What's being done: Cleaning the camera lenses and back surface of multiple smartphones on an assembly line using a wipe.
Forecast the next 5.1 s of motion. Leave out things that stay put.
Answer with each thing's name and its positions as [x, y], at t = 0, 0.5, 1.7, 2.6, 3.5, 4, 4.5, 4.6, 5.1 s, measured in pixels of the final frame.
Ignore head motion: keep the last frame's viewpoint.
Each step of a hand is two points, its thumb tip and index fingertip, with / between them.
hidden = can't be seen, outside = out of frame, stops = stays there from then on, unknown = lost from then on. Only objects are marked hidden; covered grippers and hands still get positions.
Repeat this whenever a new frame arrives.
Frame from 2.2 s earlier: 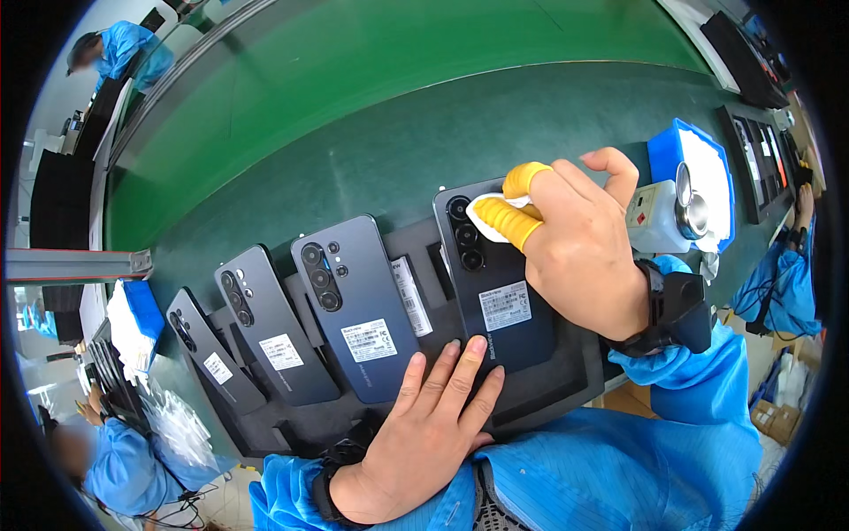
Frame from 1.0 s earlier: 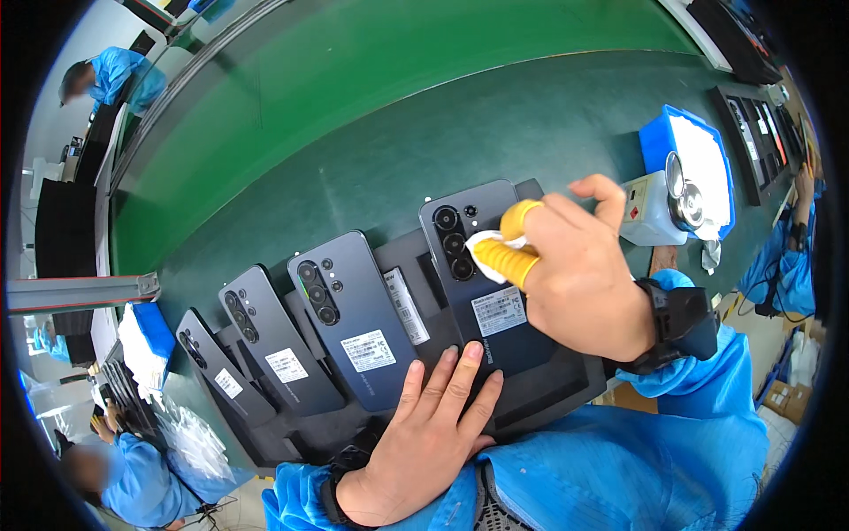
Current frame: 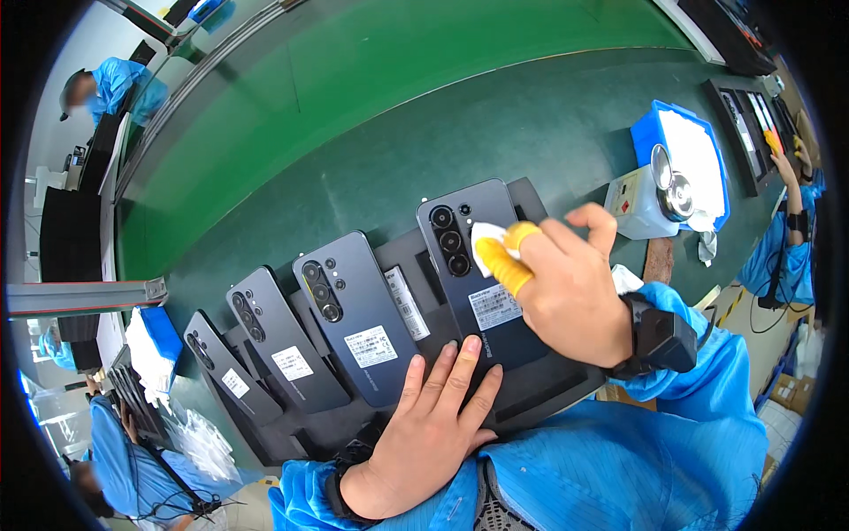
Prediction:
white cleaning wipe: [487, 247] [466, 209] [450, 258] [475, 257] [496, 254] [492, 254] [488, 255] [489, 255] [514, 240]
right hand: [512, 278]/[500, 256] [492, 234]/[487, 218] [500, 263]/[452, 255] [523, 266]/[478, 252] [541, 261]/[497, 246] [538, 259]/[490, 248] [538, 261]/[489, 246] [536, 260]/[489, 247] [549, 251]/[521, 240]

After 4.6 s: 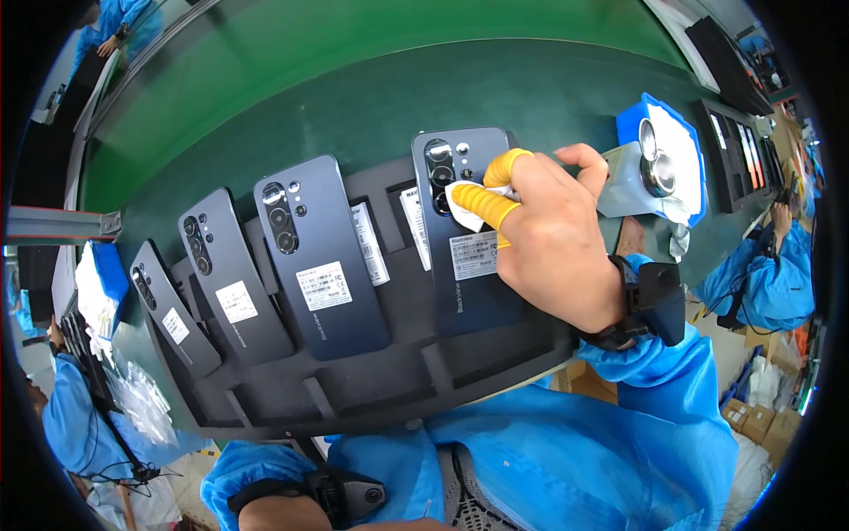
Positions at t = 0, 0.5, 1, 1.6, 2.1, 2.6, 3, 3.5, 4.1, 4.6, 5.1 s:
white cleaning wipe: [466, 204] [494, 191] [462, 209] [457, 226] [436, 202] [495, 130] [521, 138] [663, 170] [479, 190] [373, 175] [314, 236]
right hand: [513, 218]/[466, 195] [529, 209]/[501, 191] [508, 225]/[465, 208] [485, 244]/[477, 232] [467, 221]/[441, 206] [538, 154]/[505, 128] [565, 168]/[540, 140] [691, 207]/[685, 183] [512, 200]/[484, 185] [421, 186]/[384, 172] [344, 263]/[324, 245]

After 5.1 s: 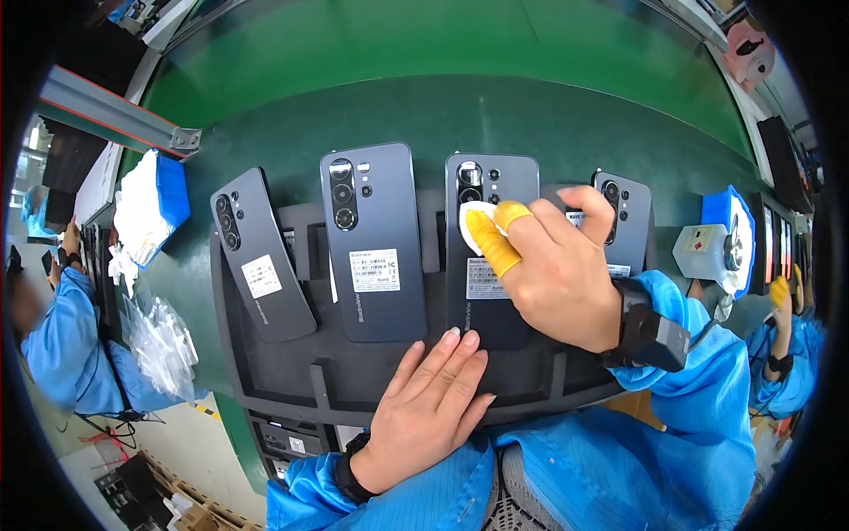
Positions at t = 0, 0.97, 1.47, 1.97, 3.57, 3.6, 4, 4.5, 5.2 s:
white cleaning wipe: [478, 226] [475, 247] [483, 246] [496, 226] [485, 198] [491, 195] [488, 199] [524, 175] [497, 183]
right hand: [500, 259]/[488, 237] [497, 268]/[492, 253] [502, 261]/[503, 247] [539, 241]/[498, 218] [529, 210]/[492, 198] [534, 208]/[498, 196] [527, 217]/[503, 203] [563, 198]/[531, 172] [540, 195]/[509, 184]

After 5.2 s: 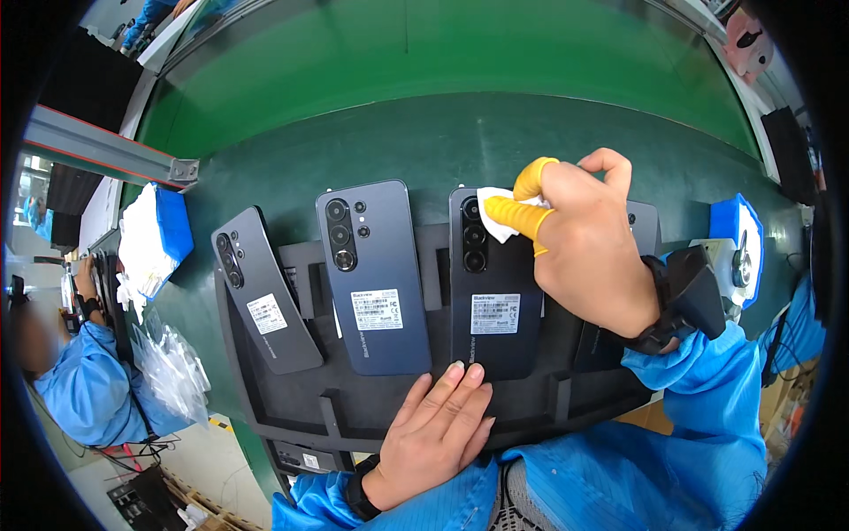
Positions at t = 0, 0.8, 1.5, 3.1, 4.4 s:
white cleaning wipe: [499, 212] [448, 152] [392, 243] [347, 243] [363, 231]
left hand: [485, 422]/[484, 389] [481, 427]/[477, 397] [432, 403]/[417, 373] stops
right hand: [544, 223]/[511, 213] [514, 156]/[441, 144] [429, 262]/[404, 247] [384, 262]/[387, 257] [414, 229]/[363, 224]

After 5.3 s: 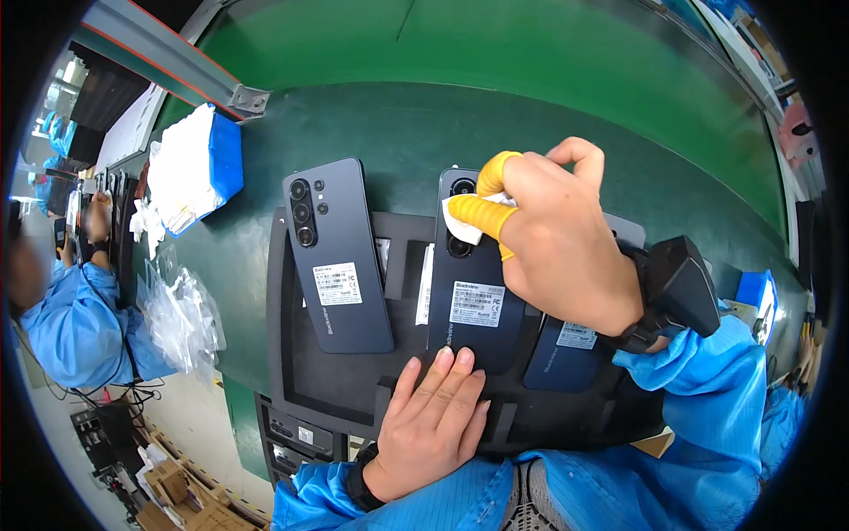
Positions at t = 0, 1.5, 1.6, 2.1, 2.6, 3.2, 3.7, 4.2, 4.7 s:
white cleaning wipe: [463, 218] [478, 196] [481, 191] [479, 128] [506, 166] [491, 213] [496, 155] [311, 231] [329, 219]
left hand: [475, 407]/[476, 376] [474, 410]/[476, 380] [474, 409]/[475, 380] [477, 403]/[474, 375] [480, 406]/[477, 376] [476, 407]/[476, 376] [486, 411]/[483, 383] [438, 387]/[404, 348] [430, 384]/[404, 348]
right hand: [513, 229]/[471, 215] [503, 220]/[502, 210] [509, 213]/[506, 205] [504, 139]/[492, 137] [523, 181]/[518, 177] [524, 218]/[509, 204] [554, 167]/[495, 147] [340, 243]/[330, 230] [371, 207]/[324, 214]

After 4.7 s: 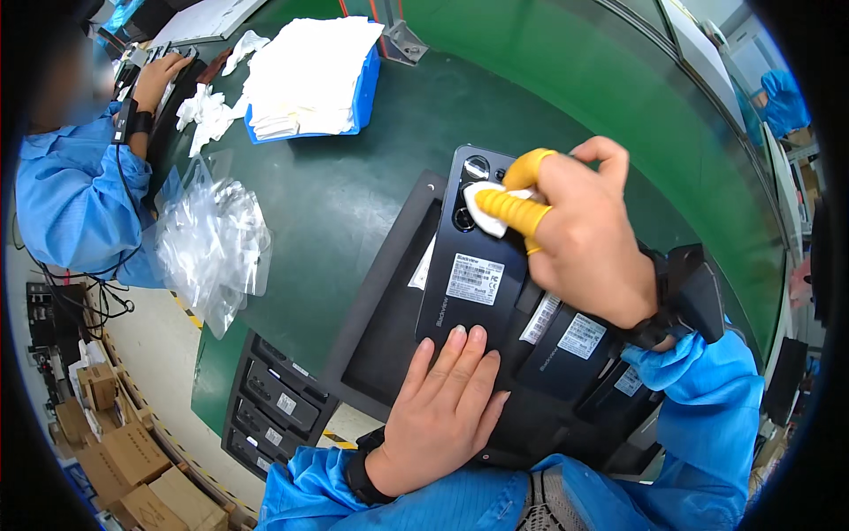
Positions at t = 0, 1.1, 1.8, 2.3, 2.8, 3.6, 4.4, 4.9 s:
white cleaning wipe: [486, 208] [492, 221] [481, 212] [478, 189] [489, 204] [454, 162] [519, 170] [483, 220]
right hand: [531, 217]/[489, 202] [519, 260]/[509, 243] [505, 222]/[508, 218] [512, 197]/[482, 188] [533, 211]/[493, 197] [471, 190]/[478, 187] [550, 189]/[519, 168] [519, 247]/[494, 230]

